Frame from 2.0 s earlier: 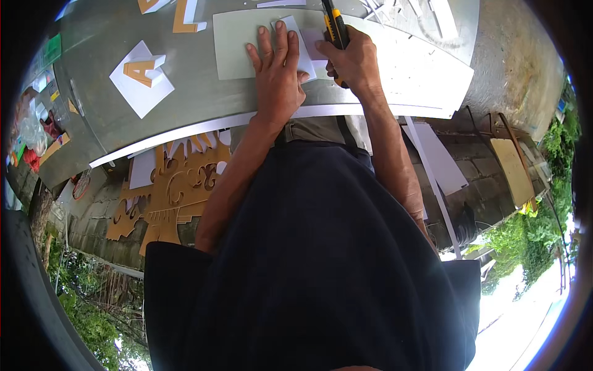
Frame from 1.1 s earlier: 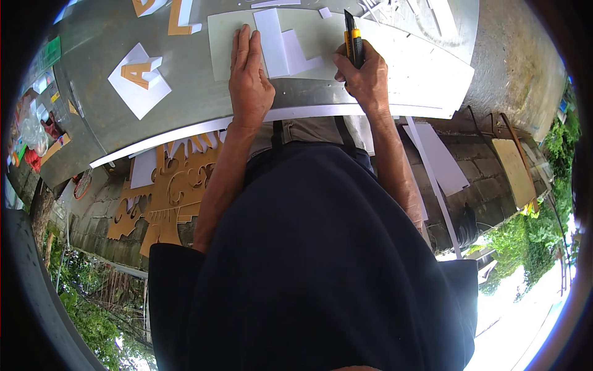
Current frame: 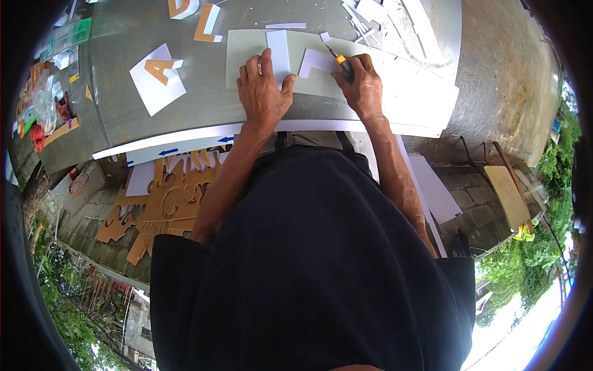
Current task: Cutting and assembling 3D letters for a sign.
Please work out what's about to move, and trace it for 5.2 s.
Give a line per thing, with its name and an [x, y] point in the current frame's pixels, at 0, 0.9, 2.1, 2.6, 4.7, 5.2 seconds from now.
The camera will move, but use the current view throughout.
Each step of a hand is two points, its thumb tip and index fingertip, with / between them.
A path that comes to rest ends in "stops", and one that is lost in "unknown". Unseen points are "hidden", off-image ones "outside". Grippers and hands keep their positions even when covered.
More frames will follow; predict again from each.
yellow and black utility knife: [346, 67] [332, 64] [347, 80] [334, 67] stops
pale blue-white rectangular guide strip: [279, 56] [267, 62] [305, 61] [302, 66] stops
flat white L-shaped cutout: [318, 60] [302, 57] [317, 67] stops
left hand: [288, 77]/[269, 50] [269, 76]/[266, 78] [300, 79]/[293, 51] [309, 85]/[301, 50] stops
right hand: [334, 75]/[343, 59] [308, 76]/[327, 78] [332, 86]/[340, 82] [322, 77]/[333, 80] stops

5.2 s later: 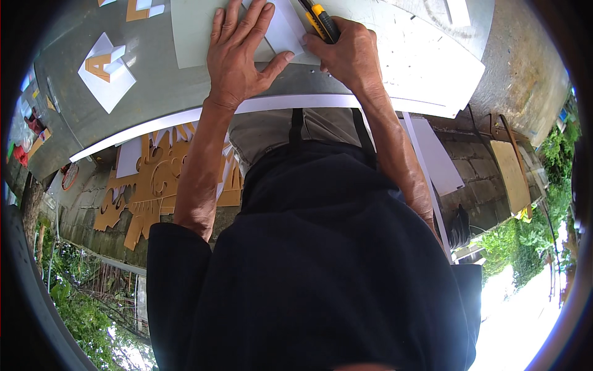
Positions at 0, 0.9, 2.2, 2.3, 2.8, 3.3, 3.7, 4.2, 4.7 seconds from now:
yellow and black utility knife: [323, 22] [324, 22] [303, 22] [303, 22] [305, 38] [318, 66] [323, 76] [310, 26] [302, 25]
pale blue-white rectangular guide strip: [277, 26] [279, 26] [271, 18] stops
right hand: [306, 39]/[320, 36] [306, 38]/[320, 35] [299, 36]/[319, 39] [297, 37]/[318, 40] [303, 57]/[316, 56] [323, 90]/[329, 85] [327, 97]/[334, 94] [306, 42]/[324, 46] [298, 35]/[316, 40]

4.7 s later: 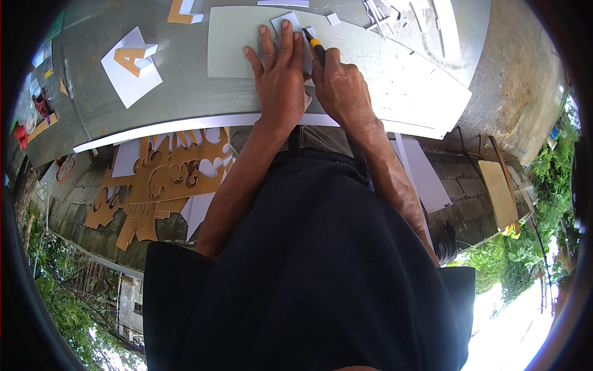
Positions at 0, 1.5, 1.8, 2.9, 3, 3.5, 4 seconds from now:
yellow and black utility knife: [320, 53] [393, 58] [343, 38] [364, 64] [366, 66] [347, 78] [345, 77]
pale blue-white rectangular guide strip: [294, 39] [283, 44] [282, 44] [235, 53] stops
narrow white offcut strip: [314, 39] [343, 30] [344, 30] stops
left hand: [302, 75]/[298, 36] [265, 64]/[262, 30] [290, 62]/[265, 27] [270, 54]/[285, 22] [281, 53]/[300, 25] [310, 60]/[306, 36] [314, 58]/[285, 26]
right hand: [315, 62]/[329, 68] [378, 67]/[387, 73] [337, 47]/[345, 30] [358, 70]/[359, 76] [359, 72]/[360, 77] [338, 87]/[349, 84] [337, 84]/[350, 83]

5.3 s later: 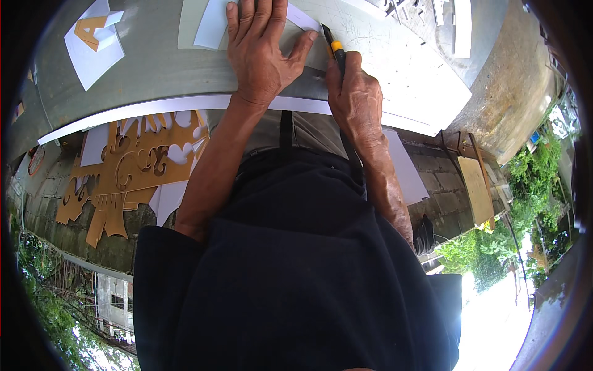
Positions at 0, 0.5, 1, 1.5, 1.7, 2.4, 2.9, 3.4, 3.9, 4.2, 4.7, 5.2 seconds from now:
yellow and black utility knife: [340, 58] [337, 59] [359, 67] [361, 65] [363, 59] [333, 37] [331, 35] [329, 35] [322, 36] [343, 61] [332, 61] [318, 53]
flat white L-shaped cutout: [299, 17] [303, 17] [294, 15] [299, 19] [303, 10] [295, 11] [295, 9] [294, 10] [294, 9] [292, 11] [275, 4] [271, 9]
left hand: [309, 32]/outside [311, 31]/outside [303, 28]/outside [284, 19]/[299, 2] [289, 17]/outside [294, 26]/[296, 10] [296, 26]/[298, 9] [296, 26]/[298, 10] [295, 24]/[300, 12] [290, 21]/[289, 3] [271, 17]/outside [288, 27]/outside
right hand: [331, 65]/[343, 66] [325, 68]/[339, 74] [347, 73]/[359, 81] [350, 70]/[360, 75] [350, 65]/[360, 72] [319, 45]/[336, 53] [318, 42]/[334, 52] [317, 44]/[333, 52] [311, 51]/[327, 57] [332, 67]/[347, 74] [322, 69]/[336, 75] [311, 62]/[326, 65]

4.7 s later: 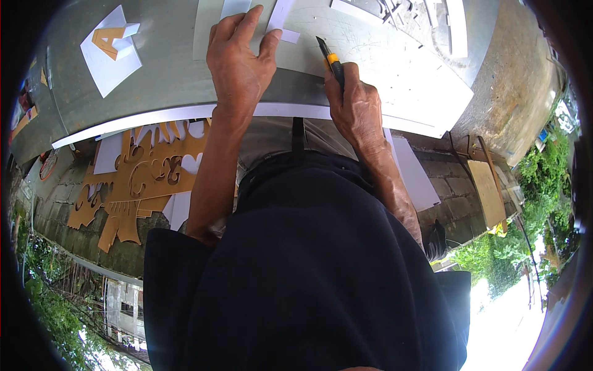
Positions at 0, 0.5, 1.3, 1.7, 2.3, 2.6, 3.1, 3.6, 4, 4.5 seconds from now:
yellow and black utility knife: [336, 70] [323, 62] [323, 62] [323, 62] [324, 80] [350, 74] [352, 62] [333, 57] stops
flat white L-shaped cutout: [280, 19] [280, 22] [280, 21] [279, 22] [278, 21] [282, 24] [282, 17] [298, 31] stops
left hand: [277, 30]/[266, 7] [293, 39]/[274, 14] [294, 40]/[275, 15] [295, 39]/[275, 14] [293, 39]/[271, 15] [271, 32]/[282, 6] [300, 38]/[299, 30] [303, 40]/[292, 31] [301, 39]/[300, 27] [300, 38]/[301, 28]
right hand: [327, 77]/[341, 82] [317, 71]/[331, 74] [316, 71]/[331, 73] [316, 72]/[331, 74] [319, 87]/[333, 90] [337, 81]/[349, 86] [338, 70]/[349, 77] [322, 64]/[337, 70] stops

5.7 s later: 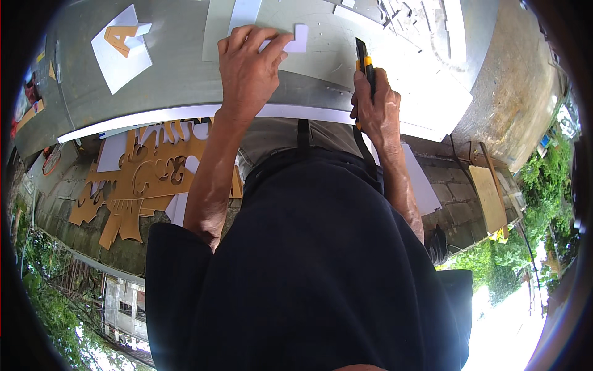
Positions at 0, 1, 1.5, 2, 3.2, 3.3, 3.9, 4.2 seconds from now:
yellow and black utility knife: [368, 72] [326, 57] [324, 57] [325, 61] [457, 79] stops
flat white L-shaped cutout: [295, 44] [299, 28] [300, 28] [302, 29] [325, 24] [326, 19] outside outside
left hand: [278, 53]/[288, 35] [305, 51]/[308, 32] unknown
right hand: [354, 84]/[356, 84] [323, 66]/[337, 70] [323, 65]/[336, 68] [322, 69]/[335, 74] [354, 38]/[335, 34] [360, 33]/[338, 27] [379, 9]/outside [325, 20]/outside

